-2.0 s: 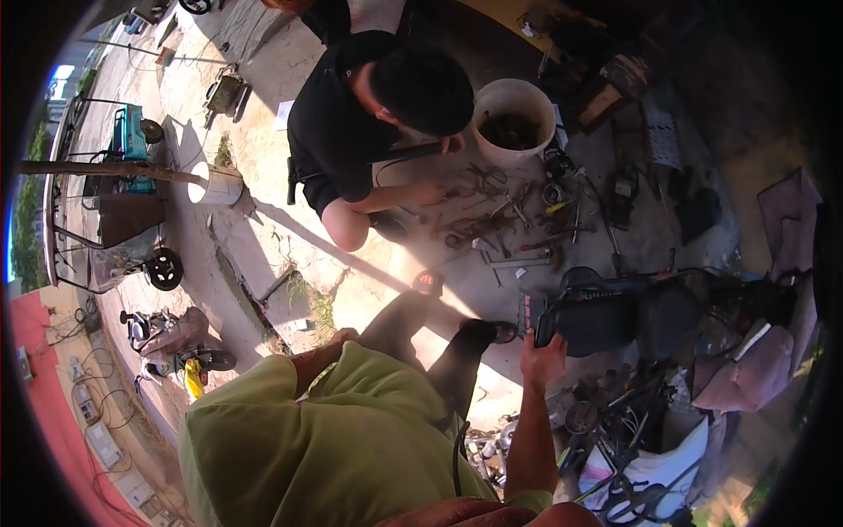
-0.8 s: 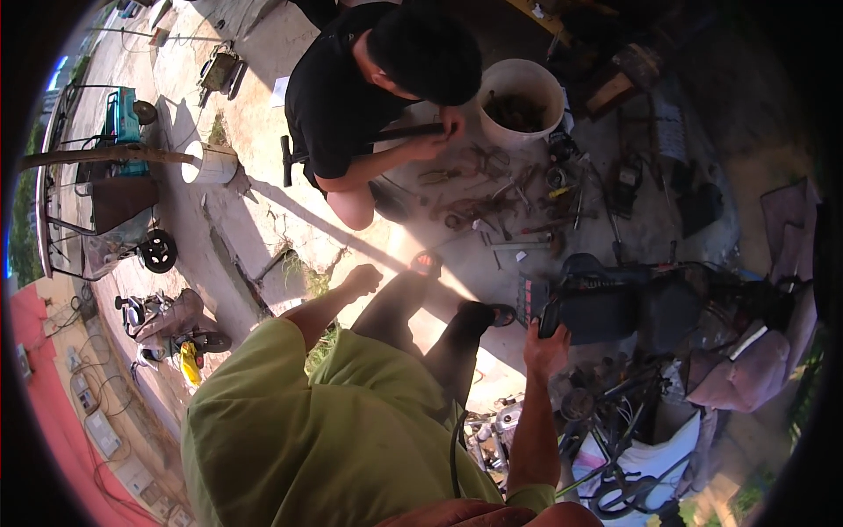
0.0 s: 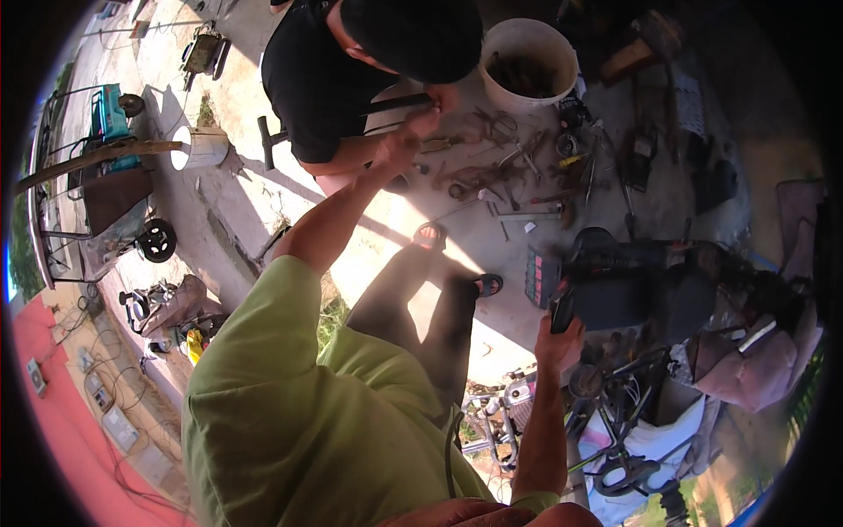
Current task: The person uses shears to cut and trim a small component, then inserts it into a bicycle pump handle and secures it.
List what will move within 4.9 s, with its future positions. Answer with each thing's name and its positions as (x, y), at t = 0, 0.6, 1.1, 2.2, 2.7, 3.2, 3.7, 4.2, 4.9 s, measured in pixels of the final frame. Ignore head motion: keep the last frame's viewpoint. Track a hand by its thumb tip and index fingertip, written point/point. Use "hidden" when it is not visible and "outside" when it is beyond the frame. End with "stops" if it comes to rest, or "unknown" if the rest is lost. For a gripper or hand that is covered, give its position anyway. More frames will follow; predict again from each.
thin black pump hose with red-tipped fitting: hidden hidden hidden hidden (438, 123) (437, 143) (494, 212) (506, 216) (511, 216)
left hand: (415, 146)/(415, 140) (413, 140)/(419, 129) (413, 140)/(413, 139) (417, 160)/(417, 152) (440, 125)/(440, 115) (434, 146)/(434, 142) (491, 219)/(489, 218) (502, 217)/(500, 225) (499, 218)/(499, 226)
right hand: (549, 316)/(573, 314) (549, 315)/(575, 309) (549, 315)/(574, 308) (543, 322)/(569, 309) (455, 233)/(458, 221) (460, 205)/(462, 195) (499, 218)/(496, 204) (510, 221)/(506, 212) (511, 219)/(510, 210)

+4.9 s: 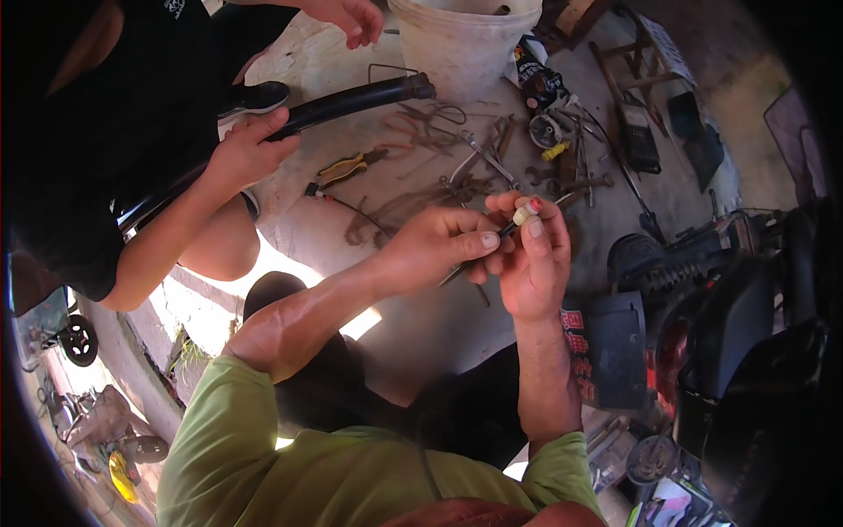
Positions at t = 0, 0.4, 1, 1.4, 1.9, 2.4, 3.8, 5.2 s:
thin black pump hose with red-tipped fitting: (523, 215) (520, 210) (498, 230) (495, 231) (492, 231) (491, 229) (484, 219) (505, 223)
left hand: (495, 229)/(496, 255) (494, 242)/(496, 265) (475, 236)/(487, 216) (473, 236)/(486, 219) (468, 232)/(481, 219) (464, 227)/(478, 212) (478, 237)/(481, 210) (478, 234)/(495, 213)
right hand: (528, 221)/(518, 201) (520, 222)/(520, 205) (489, 247)/(501, 226) (485, 242)/(503, 225) (484, 237)/(499, 224) (483, 234)/(498, 220) (489, 233)/(498, 229) (514, 226)/(494, 219)

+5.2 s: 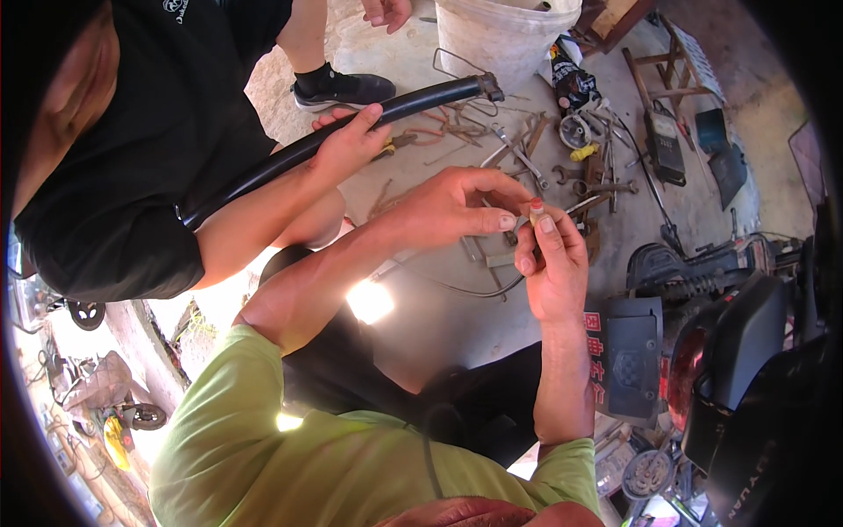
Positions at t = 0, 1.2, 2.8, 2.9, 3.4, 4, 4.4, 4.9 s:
thin black pump hose with red-tipped fitting: (536, 215) (557, 257) (555, 222) (550, 222) (518, 229) (511, 233) stops
large rusty shears: (468, 119) (464, 114) (504, 164) (492, 192) (475, 232) (472, 233) (475, 236) (471, 240)
left hand: (508, 223)/(525, 204) (480, 135)/(473, 124) (507, 205)/(505, 173) (471, 246)/(481, 200) (461, 255)/(484, 219) (462, 261)/(487, 216) (465, 260)/(491, 215) (461, 262)/(483, 228)
right hand: (545, 218)/(525, 210) (557, 264)/(551, 253) (549, 231)/(552, 221) (544, 230)/(549, 219) (515, 240)/(523, 225) (508, 245)/(518, 230) (506, 252)/(513, 237) (503, 245)/(510, 236)

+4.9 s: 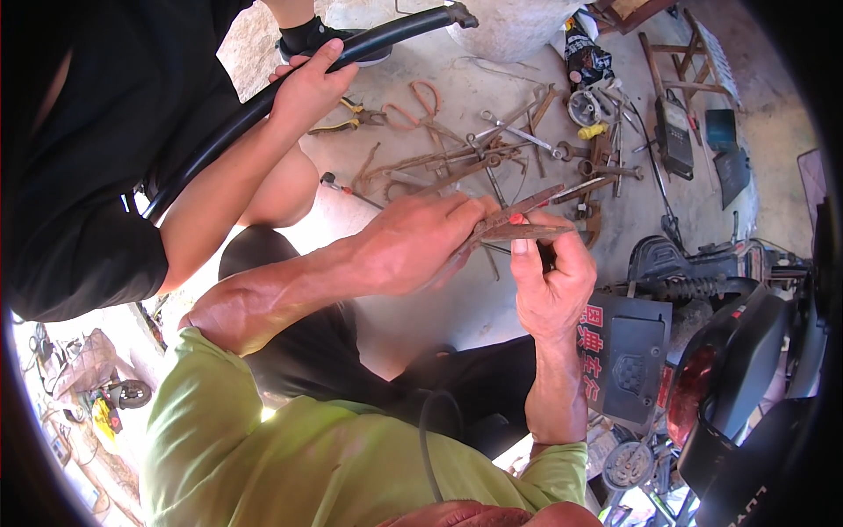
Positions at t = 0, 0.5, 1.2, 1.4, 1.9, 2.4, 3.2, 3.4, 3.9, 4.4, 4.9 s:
thin black pump hose with red-tipped fitting: (519, 223) (528, 223) (517, 220) (519, 217) (522, 220) (523, 221) (531, 234) (526, 241) (525, 242) (533, 235) (524, 229)
left hand: (460, 246)/(489, 210) (465, 256)/(484, 225) (472, 250)/(482, 218) (472, 248)/(483, 222) (486, 260)/(485, 230) (480, 256)/(494, 216) (487, 266)/(512, 217) (485, 267)/(511, 217) (473, 255)/(507, 217) (485, 250)/(495, 231) (477, 254)/(504, 217)
right hand: (514, 233)/(521, 223) (522, 233)/(530, 232) (509, 230)/(518, 222) (512, 228)/(521, 222) (518, 229)/(525, 216) (517, 229)/(525, 216) (528, 246)/(530, 229) (523, 248)/(519, 236) (527, 250)/(514, 238) (537, 249)/(518, 239) (530, 241)/(515, 227)

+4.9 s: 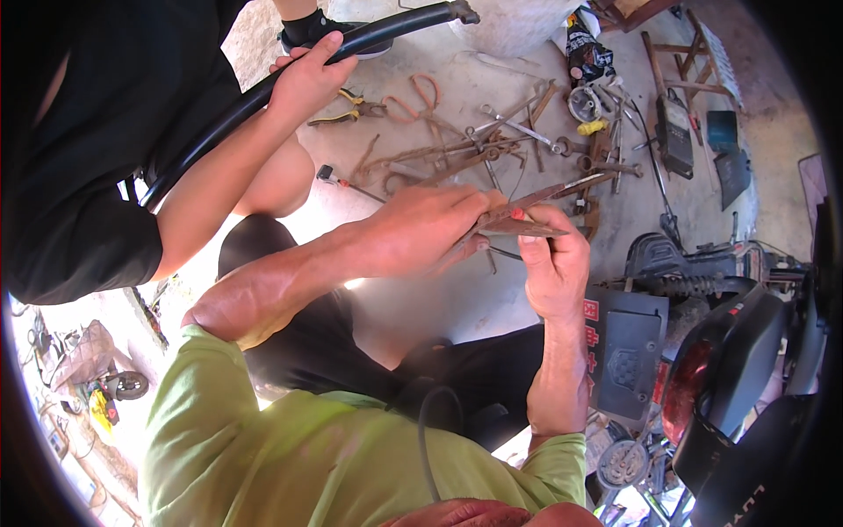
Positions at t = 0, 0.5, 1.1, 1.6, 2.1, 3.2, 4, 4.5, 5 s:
thin black pump hose with red-tipped fitting: (520, 219) (510, 219) (527, 222) (541, 223) (536, 231) (548, 225) (532, 223) (543, 218) (540, 219)
large rusty shears: (485, 224) (478, 225) (466, 199) (486, 214) (485, 224) (480, 210) (488, 225) (485, 201) (489, 217)
left hand: (473, 243)/(500, 206) (470, 243)/(496, 207) (468, 229)/(455, 215) (463, 222)/(498, 182) (459, 225)/(494, 191) (472, 247)/(490, 201) (462, 240)/(485, 203) (470, 234)/(479, 200) (467, 223)/(496, 185)
right hand: (526, 230)/(511, 217) (504, 231)/(509, 216) (510, 233)/(515, 213) (532, 234)/(530, 209) (537, 246)/(523, 227) (536, 236)/(538, 214) (512, 231)/(535, 212) (530, 225)/(535, 207) (545, 232)/(525, 217)

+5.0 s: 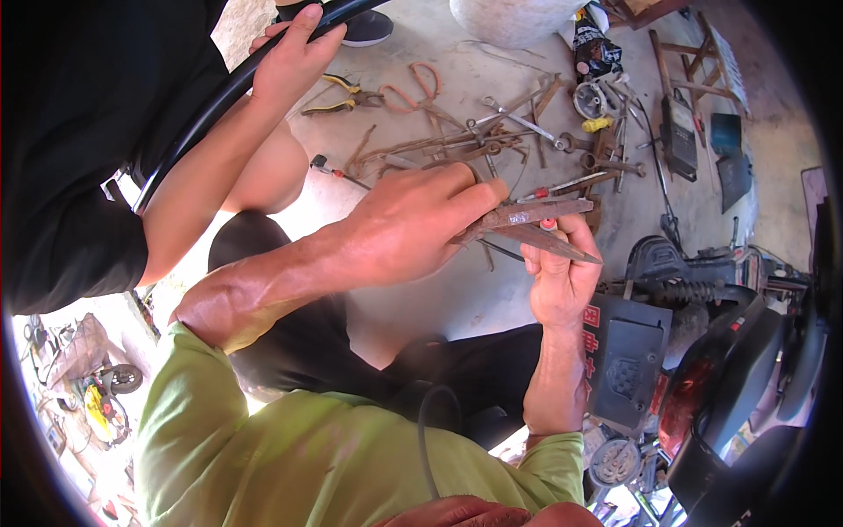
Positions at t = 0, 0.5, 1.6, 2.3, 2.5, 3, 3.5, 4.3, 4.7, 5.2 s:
large rusty shears: (493, 221) (495, 225) (494, 223) (494, 226) (496, 227) (493, 229) (480, 205) (491, 219) (490, 225) (477, 219)
left hand: (469, 227)/(501, 188) (463, 231)/(494, 201) (462, 231)/(490, 196) (472, 245)/(486, 214) (469, 245)/(488, 210) (469, 242)/(483, 210) (473, 229)/(488, 184) (456, 228)/(491, 192) (451, 244)/(487, 207) (443, 224)/(479, 192)
right hand: (553, 242)/(531, 223) (545, 242)/(534, 231) (541, 235)/(548, 221) (541, 231)/(549, 219) (540, 233)/(548, 222) (538, 233)/(547, 222) (546, 226)/(548, 211) (536, 230)/(543, 212) (518, 224)/(529, 207) (560, 231)/(533, 215)

